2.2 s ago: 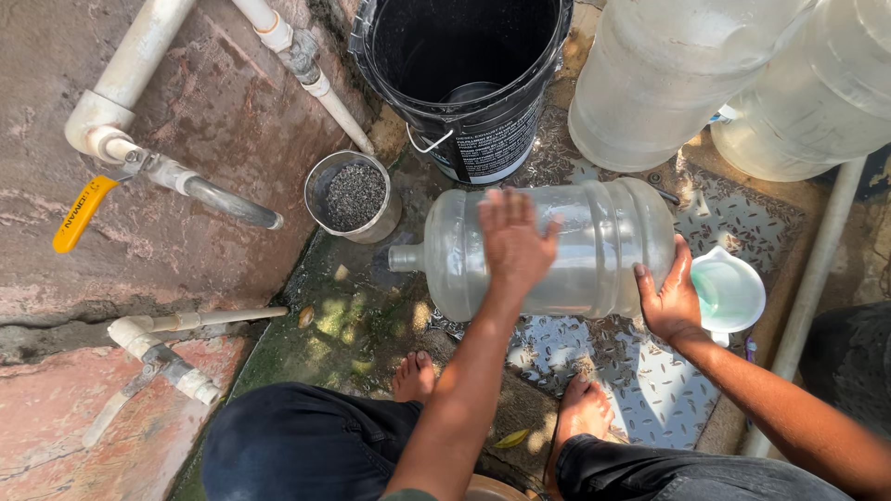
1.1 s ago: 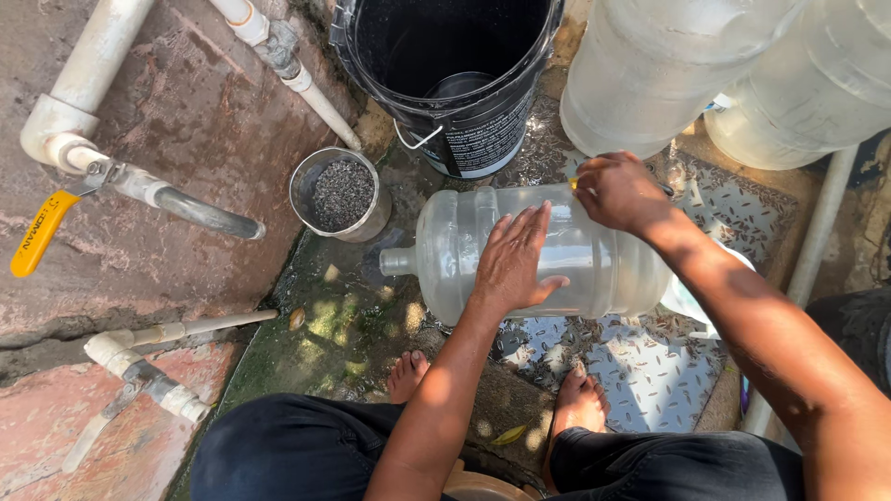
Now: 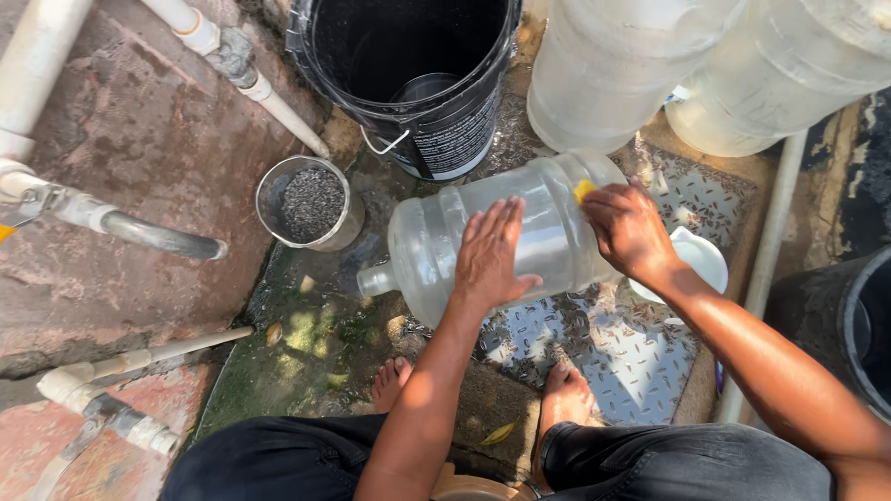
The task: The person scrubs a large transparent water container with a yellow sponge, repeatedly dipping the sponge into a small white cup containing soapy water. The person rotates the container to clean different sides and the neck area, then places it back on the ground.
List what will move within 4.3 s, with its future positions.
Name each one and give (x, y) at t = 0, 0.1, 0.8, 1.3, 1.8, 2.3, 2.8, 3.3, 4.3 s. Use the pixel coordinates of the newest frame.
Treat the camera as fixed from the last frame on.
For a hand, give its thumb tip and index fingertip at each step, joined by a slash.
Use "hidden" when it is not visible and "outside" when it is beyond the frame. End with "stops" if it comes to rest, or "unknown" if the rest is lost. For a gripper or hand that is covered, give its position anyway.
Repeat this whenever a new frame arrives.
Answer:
large transparent water container: (504, 239) (513, 242) (530, 280) (535, 286) (539, 223) (543, 213) (537, 227) (530, 240) (449, 283)
yellow sponge: (585, 191) (576, 172) (534, 237) (523, 186) (525, 221) (528, 260) (531, 301) (600, 220) (523, 225)
left hand: (538, 281)/(516, 194) (543, 296)/(527, 212) (395, 270)/(371, 266) (403, 239)/(389, 230) (571, 220)/(522, 153) (566, 208)/(513, 147) (561, 206)/(517, 148) (598, 208)/(539, 149) (342, 263)/(312, 249)
right hand: (592, 217)/(588, 209) (577, 192)/(578, 184) (520, 300)/(520, 243) (506, 235)/(498, 192) (674, 246)/(658, 229) (633, 269)/(635, 267) (566, 382)/(525, 315) (594, 301)/(602, 221) (530, 254)/(530, 219)

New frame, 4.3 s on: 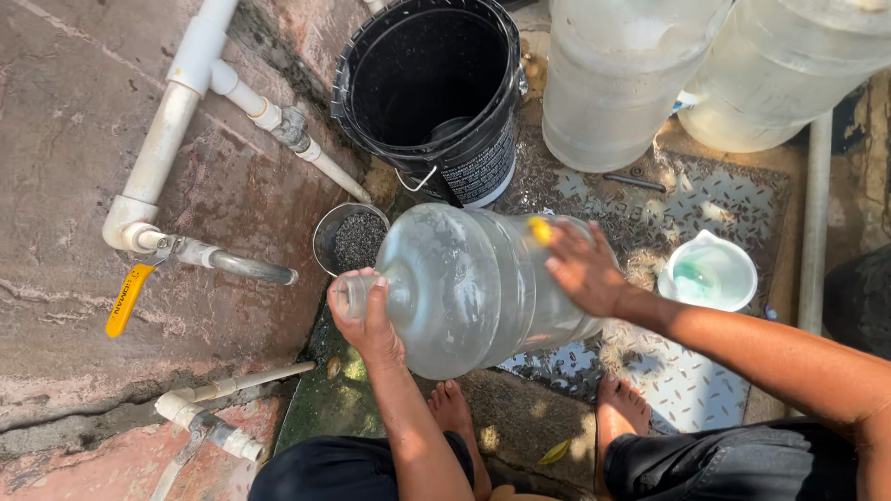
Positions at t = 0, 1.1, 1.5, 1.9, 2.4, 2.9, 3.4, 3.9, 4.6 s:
large transparent water container: (476, 288) (534, 254) (572, 241) (484, 269) (487, 292) (495, 268) (542, 236) (550, 229) (596, 257)
yellow sponge: (540, 230) (566, 201) (651, 168) (548, 232) (520, 232) (754, 294) outside (650, 129) (506, 84)
small white plastic cup with spout: (710, 276) (710, 276) (710, 276) (710, 276) (710, 276) (716, 261) (789, 165) outside (730, 9)
left hand: (378, 279)/(351, 270) (556, 218)/(514, 182) (627, 271)/(620, 221) (396, 260)/(360, 249) (366, 282)/(337, 272) (370, 267)/(343, 256) (586, 200)/(559, 160) (668, 181)/(629, 134) (614, 207)/(577, 140)
right hand: (549, 255)/(546, 224) (550, 296)/(556, 236) (619, 171)/(631, 156) (565, 238)/(559, 226) (531, 242)/(523, 223) (743, 282)/(758, 302) (849, 160)/outside (703, 90)/(693, 109) (737, 151)/(752, 148)

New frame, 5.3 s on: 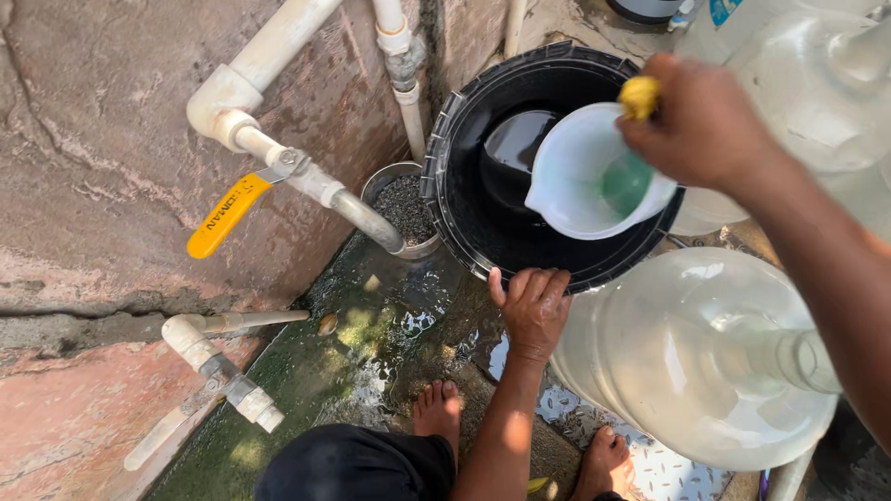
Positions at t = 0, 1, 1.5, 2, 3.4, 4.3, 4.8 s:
large transparent water container: (692, 355) (692, 355) (692, 355) (692, 355) (665, 325) (533, 323) (525, 330)
yellow sponge: (639, 96) (521, 151) (641, 68) hidden (746, 308) (657, 312) (651, 301)
small white plastic cup with spout: (601, 171) (511, 183) (547, 108) outside (788, 372) stops
black bucket with white print and wire handle: (554, 167) (565, 172) (541, 131) (544, 101) stops
left hand: (565, 293)/(567, 277) (566, 288)/(564, 284) (584, 237)/(575, 212) (592, 221)/(614, 161) (807, 338)/(787, 274) (460, 274)/(436, 261) (445, 277)/(420, 258)
right hand: (624, 126)/(649, 94) (518, 164)/(527, 151) (603, 82)/(620, 73) outside (763, 366)/(770, 331) (660, 307)/(647, 287) (631, 318)/(634, 288)

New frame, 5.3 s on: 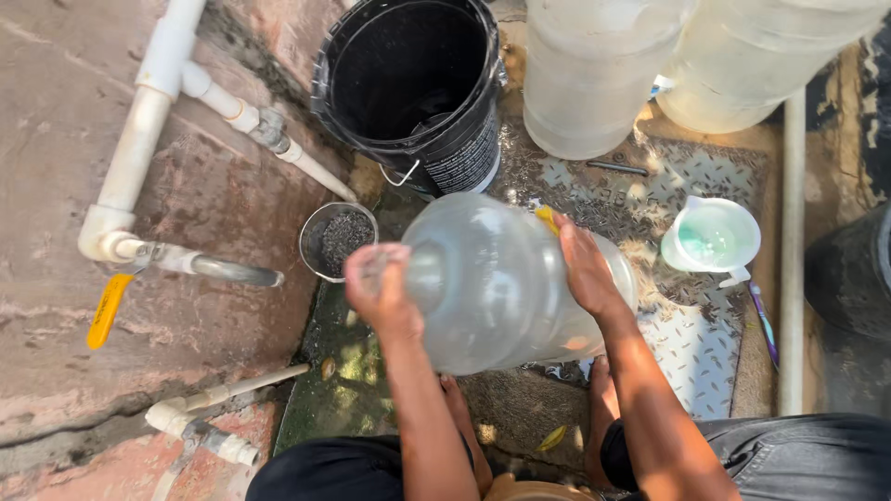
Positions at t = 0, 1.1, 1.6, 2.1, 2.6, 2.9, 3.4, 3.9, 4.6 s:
large transparent water container: (504, 284) (546, 235) (586, 238) (577, 228) (563, 230) (563, 233) (528, 220) (533, 221) (530, 209)
yellow sponge: (547, 217) (571, 230) (655, 207) hidden hidden hidden (557, 197) (545, 223) (557, 191)
left hand: (399, 249)/(376, 243) (557, 239)/(516, 201) (617, 254)/(586, 196) (590, 235)/(629, 171) (574, 215)/(613, 159) (555, 192)/(561, 140) (518, 138)/(519, 108) (501, 131)/(505, 100) (513, 128)/(520, 99)
right hand: (573, 218)/(560, 203) (564, 278)/(572, 236) (668, 234)/(663, 215) (622, 254)/(623, 231) (624, 258)/(615, 228) (613, 237)/(609, 223) (547, 238)/(560, 192) (554, 245)/(551, 195) (551, 209)/(538, 189)

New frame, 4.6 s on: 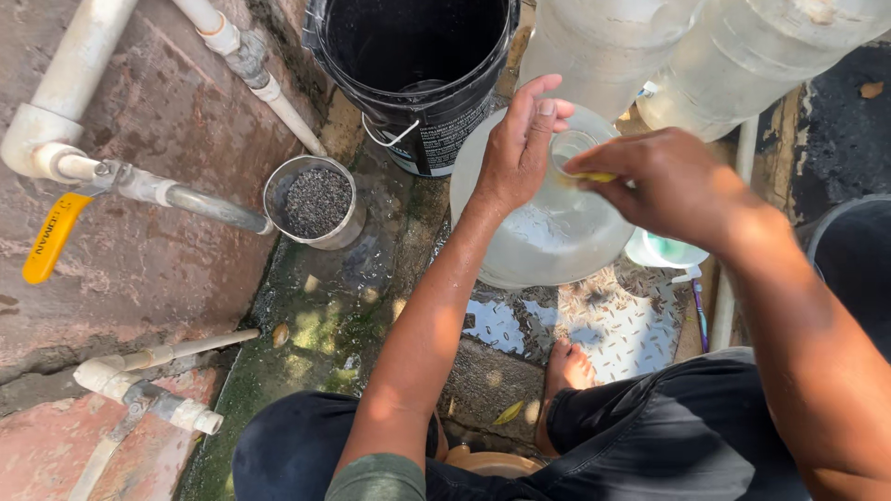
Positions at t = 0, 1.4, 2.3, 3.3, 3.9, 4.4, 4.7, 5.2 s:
large transparent water container: (543, 195) (556, 180) (553, 190) (545, 191) (542, 209) stops
yellow sponge: (590, 177) (597, 246) (628, 156) (608, 161) (620, 171) (612, 176) (617, 181) (608, 176)
left hand: (548, 108)/(555, 81) (535, 98)/(557, 95) (534, 104)/(561, 104) (541, 100)/(561, 109) (534, 347)/(547, 333) (478, 426)/(491, 407) (529, 407)/(543, 386) (758, 404)/(770, 380)
right hand: (581, 194)/(570, 172) (586, 252)/(588, 246) (630, 201)/(641, 179) (612, 152)/(636, 137) (593, 209)/(601, 184) (589, 211)/(600, 190) (596, 210)/(608, 187) (584, 213)/(593, 189)

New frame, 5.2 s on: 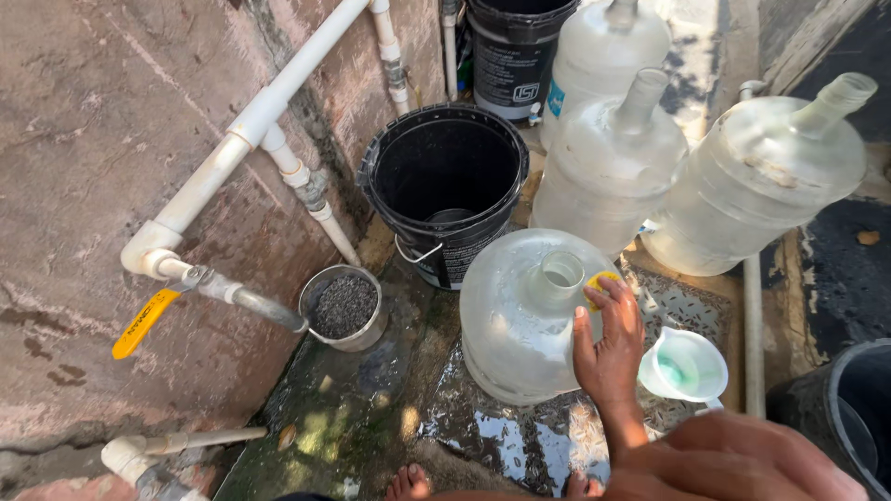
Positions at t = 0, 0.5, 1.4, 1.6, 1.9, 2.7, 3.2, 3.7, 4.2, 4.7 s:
large transparent water container: (536, 315) (536, 315) (549, 301) (548, 297) (548, 300) (538, 313) (535, 299) (540, 329) (542, 317) (534, 303)
yellow sponge: (600, 285) (616, 284) (581, 299) (610, 270) (569, 324) (590, 262) (616, 259) (556, 340) (594, 276) (551, 349)
left hand: outside/(740, 480) outside (565, 261)/(559, 234) (561, 258)/(564, 242) (563, 256)/(560, 239) (562, 304)/(560, 256) (567, 299)/(547, 249) (537, 335)/(547, 284) (545, 313)/(534, 262) (546, 294)/(564, 242)
right hand: (580, 315)/(588, 295) (593, 304)/(602, 285) (543, 360)/(564, 318) (574, 311)/(593, 270) (536, 361)/(565, 315) (570, 329)/(583, 275) (578, 351)/(599, 281) (581, 413)/(558, 344) (587, 356)/(572, 302) (574, 402)/(552, 348)

